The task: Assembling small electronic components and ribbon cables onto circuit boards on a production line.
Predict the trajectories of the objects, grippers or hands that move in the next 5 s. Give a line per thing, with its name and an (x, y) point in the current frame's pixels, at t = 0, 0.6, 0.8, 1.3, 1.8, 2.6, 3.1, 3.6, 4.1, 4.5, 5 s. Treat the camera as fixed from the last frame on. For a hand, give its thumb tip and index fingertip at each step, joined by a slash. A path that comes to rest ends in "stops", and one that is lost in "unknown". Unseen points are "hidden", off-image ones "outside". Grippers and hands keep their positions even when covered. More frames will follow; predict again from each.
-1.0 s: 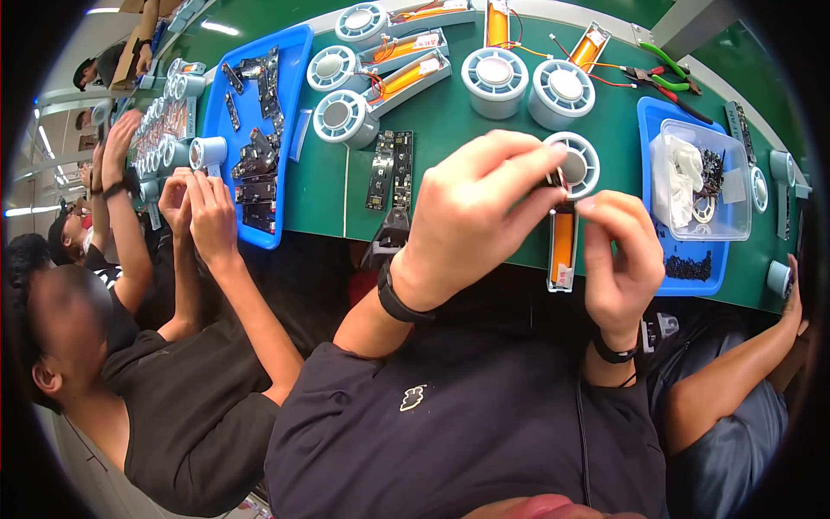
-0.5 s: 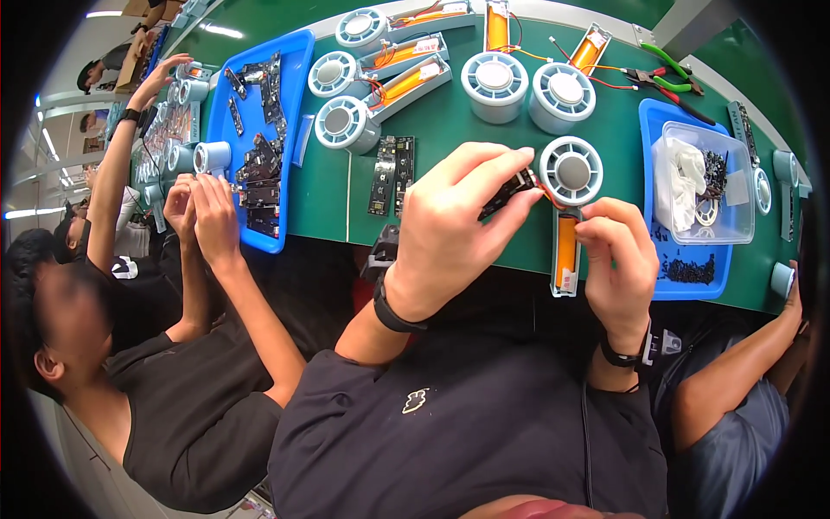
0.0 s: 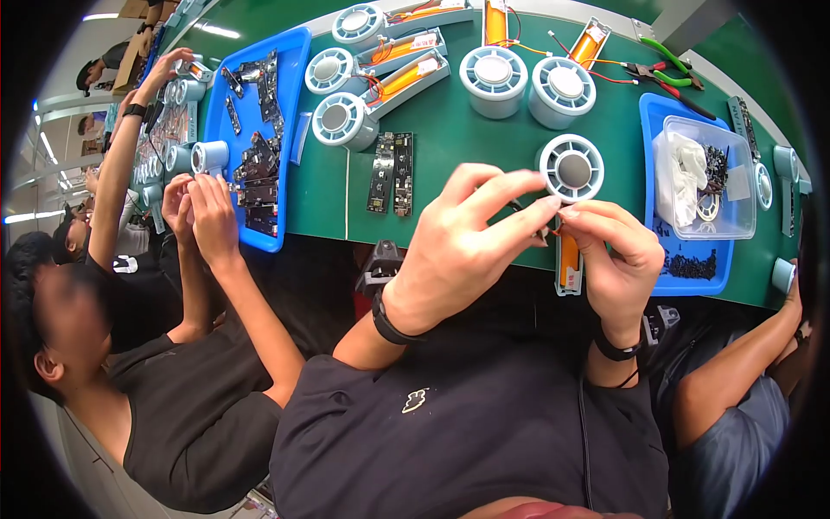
light blue handheld fan housing with orange battery: (571, 197) (571, 197) (571, 197) (571, 197) (571, 197) (571, 197) (571, 197) (578, 238) (578, 223) (570, 186) (562, 195)
narrow black circuit board: (529, 221) (528, 197) (530, 190) (540, 187) (536, 179) (534, 176) (593, 250) (615, 223) (598, 223) (603, 244) (599, 242)
left hand: (526, 235)/(558, 193) (538, 251)/(554, 213) (539, 249)/(555, 216) (545, 246)/(570, 223) (546, 240)/(572, 222) (541, 247)/(571, 226) (563, 273)/(583, 236) (580, 218)/(588, 215) (580, 217)/(582, 207) (559, 214)/(563, 203) (546, 226)/(543, 221)
right hand: (571, 223)/(566, 220) (565, 234)/(583, 193) (564, 234)/(592, 171) (564, 238)/(595, 166) (569, 235)/(602, 168) (592, 252)/(608, 187) (566, 270)/(578, 256) (616, 221)/(630, 218) (602, 236)/(605, 205) (595, 243)/(606, 209) (589, 248)/(598, 215)

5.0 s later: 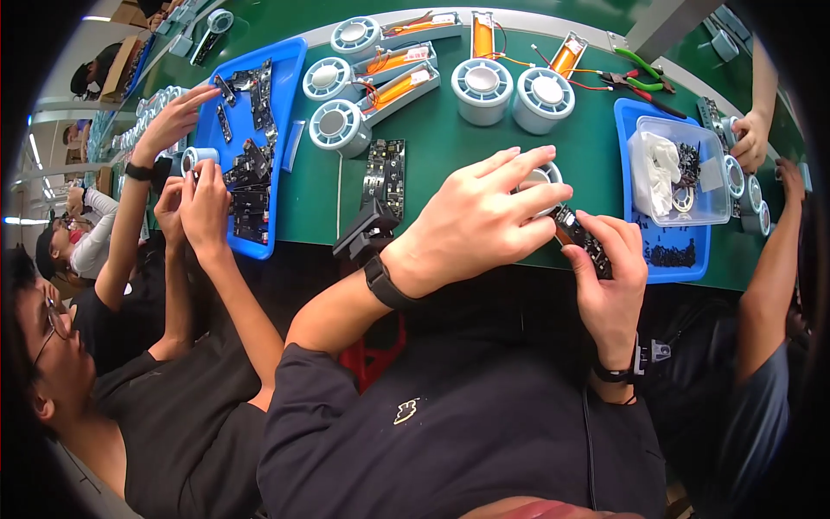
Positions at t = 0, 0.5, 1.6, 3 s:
light blue handheld fan housing with orange battery: (547, 192) (546, 194) outside outside
narrow black circuit board: (582, 239) (570, 232) outside outside
left hand: (533, 224)/(530, 219) (537, 222)/(533, 217) (387, 14)/(356, 15) (450, 190)/(468, 147)
right hand: (573, 244)/(580, 212) (582, 247)/(576, 212) (560, 258)/(544, 235) (544, 214)/(537, 204)

